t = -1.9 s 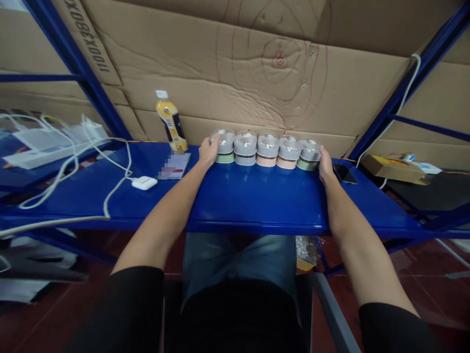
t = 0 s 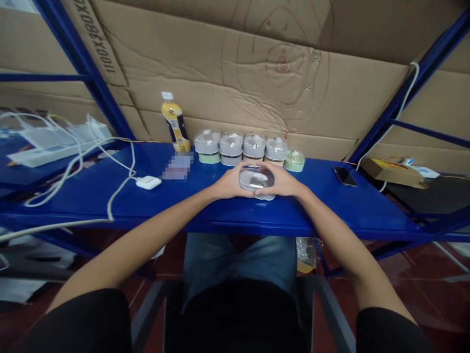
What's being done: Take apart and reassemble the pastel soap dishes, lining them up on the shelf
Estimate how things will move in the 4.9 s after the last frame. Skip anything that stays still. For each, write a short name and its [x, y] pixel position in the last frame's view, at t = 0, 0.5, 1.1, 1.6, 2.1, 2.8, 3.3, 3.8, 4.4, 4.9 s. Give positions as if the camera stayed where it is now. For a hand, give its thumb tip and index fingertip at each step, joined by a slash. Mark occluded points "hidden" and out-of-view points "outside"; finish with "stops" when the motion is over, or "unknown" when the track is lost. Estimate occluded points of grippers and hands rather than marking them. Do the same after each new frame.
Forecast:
gray soap dish: [256, 180] [258, 185] [230, 170] [249, 175] [258, 183] [257, 186] [320, 182] [314, 162] stops
green soap dish: [295, 161] [295, 161] [295, 161] [295, 161] [295, 161] [295, 161] [295, 161] [295, 161] [295, 173] [257, 185]
clear soap dish lid: [257, 176] [291, 167] [284, 178] [288, 172] [259, 177] [258, 183] hidden hidden hidden hidden
left hand: [255, 196]/[255, 165] [256, 196]/[259, 186] [229, 176]/[224, 176] [247, 186]/[243, 173] [258, 201]/[254, 163] [258, 204]/[253, 165] [255, 193]/[256, 178] [255, 193]/[256, 180] [255, 192]/[256, 179] [257, 204]/[255, 166]
right hand: [255, 196]/[250, 165] [280, 178]/[280, 165] [285, 193]/[280, 173] [283, 183]/[283, 166] [255, 193]/[249, 168] [254, 198]/[252, 171] [315, 186]/[328, 175] [320, 157]/[328, 157] [288, 164]/[300, 159] [261, 199]/[258, 171]

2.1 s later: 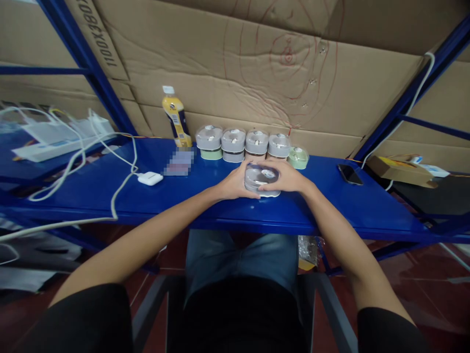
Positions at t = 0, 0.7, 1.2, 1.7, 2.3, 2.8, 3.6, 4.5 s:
gray soap dish: [261, 180] [260, 183] [325, 180] [319, 160] stops
green soap dish: [298, 157] [298, 157] [298, 157] [298, 157] [299, 171] [260, 183] [256, 177] [255, 178]
clear soap dish lid: hidden hidden hidden hidden hidden [261, 178] [286, 169] [287, 166]
left hand: [261, 199]/[257, 160] [260, 201]/[256, 162] [258, 190]/[259, 175] [257, 190]/[258, 177] [257, 190]/[259, 176] [259, 202]/[258, 163] [253, 185]/[253, 178] [253, 188]/[251, 173]
right hand: [258, 191]/[251, 165] [257, 196]/[254, 168] [319, 184]/[333, 173] [324, 155]/[333, 154] [291, 161]/[304, 156] [263, 197]/[261, 168] [281, 180]/[282, 164] [279, 176]/[282, 159]

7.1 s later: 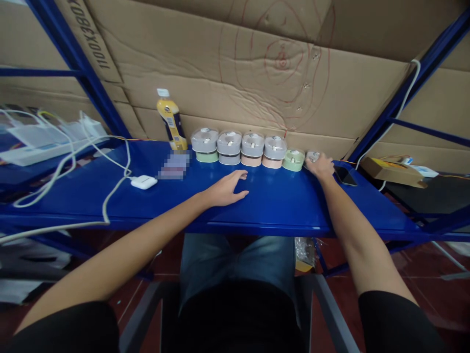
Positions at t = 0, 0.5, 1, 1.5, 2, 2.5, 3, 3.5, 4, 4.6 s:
gray soap dish: [275, 147] [275, 147] [275, 147] [274, 146] [287, 140] [248, 181] [250, 186] [233, 168] [229, 167] [252, 184]
clear soap dish lid: hidden hidden hidden hidden hidden [250, 177] [272, 166] [276, 173] [275, 177] [259, 176]
left hand: [248, 192]/[249, 174] [248, 192]/[249, 176] [248, 192]/[249, 177] [248, 192]/[250, 178] [249, 191]/[248, 170] [246, 194]/[244, 165] [250, 198]/[252, 176] [232, 174]/[230, 173] [231, 177]/[225, 173] [252, 201]/[250, 168]
right hand: [307, 158]/[319, 157] [298, 155]/[315, 156] [307, 155]/[317, 156] [269, 148]/[285, 143] [283, 144]/[295, 141] [258, 196]/[247, 170] [260, 176]/[261, 162] [274, 183]/[274, 169] [275, 190]/[272, 172] [258, 191]/[251, 167]

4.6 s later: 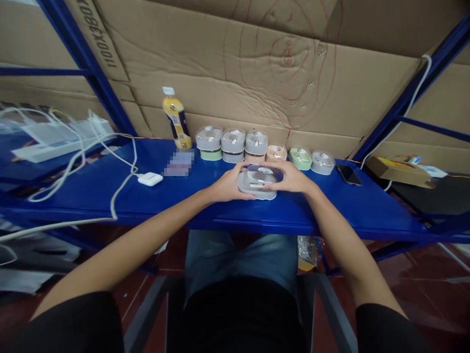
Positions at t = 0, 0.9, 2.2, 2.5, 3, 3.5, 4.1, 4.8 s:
gray soap dish: [256, 182] [259, 183] [323, 149] [321, 150] [324, 151] stops
peach soap dish: [276, 154] [276, 154] [276, 154] [276, 154] [276, 161] [262, 181] [258, 185] [237, 170]
clear soap dish lid: hidden hidden hidden hidden hidden [262, 175] [282, 165] [282, 175]
left hand: [256, 199]/[254, 167] [255, 201]/[251, 165] [252, 188]/[247, 164] [252, 188]/[247, 164] [253, 189]/[247, 165] [254, 199]/[250, 162] [254, 195]/[259, 184] [235, 175]/[233, 174]
right hand: [262, 189]/[255, 166] [263, 202]/[253, 170] [312, 158]/[337, 146] [310, 150]/[329, 136] [268, 165]/[277, 157] [260, 192]/[256, 164] [277, 174]/[281, 159] [281, 188]/[278, 168]

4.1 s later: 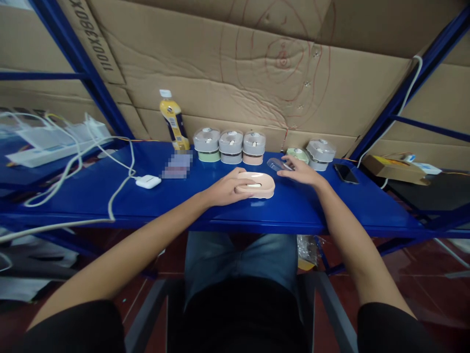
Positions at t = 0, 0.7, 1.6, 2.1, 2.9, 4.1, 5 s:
gray soap dish: [253, 143] [253, 143] [253, 143] [253, 143] [253, 143] [255, 182] [253, 175]
peach soap dish: [256, 184] [234, 170] [253, 183] [253, 183] [276, 156] stops
clear soap dish lid: [279, 165] [279, 175] [255, 176] [254, 180] hidden hidden hidden
clear soap dish lid: hidden hidden hidden hidden hidden [255, 178] [280, 157]
left hand: [252, 195]/[257, 185] [233, 175]/[231, 175] [250, 199]/[246, 160] [251, 202]/[247, 165] [247, 189]/[246, 172] [247, 198]/[247, 166] [247, 185]/[248, 180]
right hand: [275, 174]/[278, 159] [279, 188]/[276, 168] [253, 193]/[243, 167] [254, 200]/[246, 170] [274, 155]/[282, 151] [264, 198]/[253, 171] [274, 164]/[276, 154]

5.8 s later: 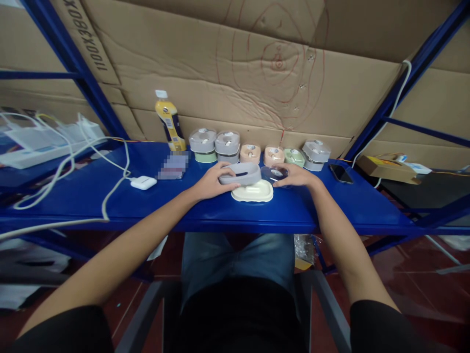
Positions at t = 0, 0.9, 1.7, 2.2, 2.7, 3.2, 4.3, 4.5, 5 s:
gray soap dish: [241, 175] [255, 185] [276, 160] [294, 148] stops
peach soap dish: [250, 154] [250, 154] [250, 154] [250, 154] [251, 155] [250, 178] [232, 170] [232, 170] [251, 182]
clear soap dish lid: [274, 174] [256, 181] hidden hidden hidden hidden hidden hidden hidden
clear soap dish lid: hidden hidden hidden hidden hidden [249, 176] [276, 171] [275, 170] [260, 174]
left hand: [240, 187]/[235, 179] [255, 205]/[248, 163] [251, 194]/[243, 163] [252, 186]/[250, 166] [259, 177]/[259, 160] [252, 196]/[246, 164] [231, 179]/[225, 176] [233, 179]/[225, 176] [254, 198]/[244, 163]
right hand: [272, 185]/[269, 167] [253, 197]/[245, 172] [274, 172]/[276, 151] [286, 148]/[303, 145] [292, 142]/[301, 142] [245, 199]/[240, 167] [271, 181]/[273, 166] [270, 180]/[272, 165] [256, 189]/[252, 164]

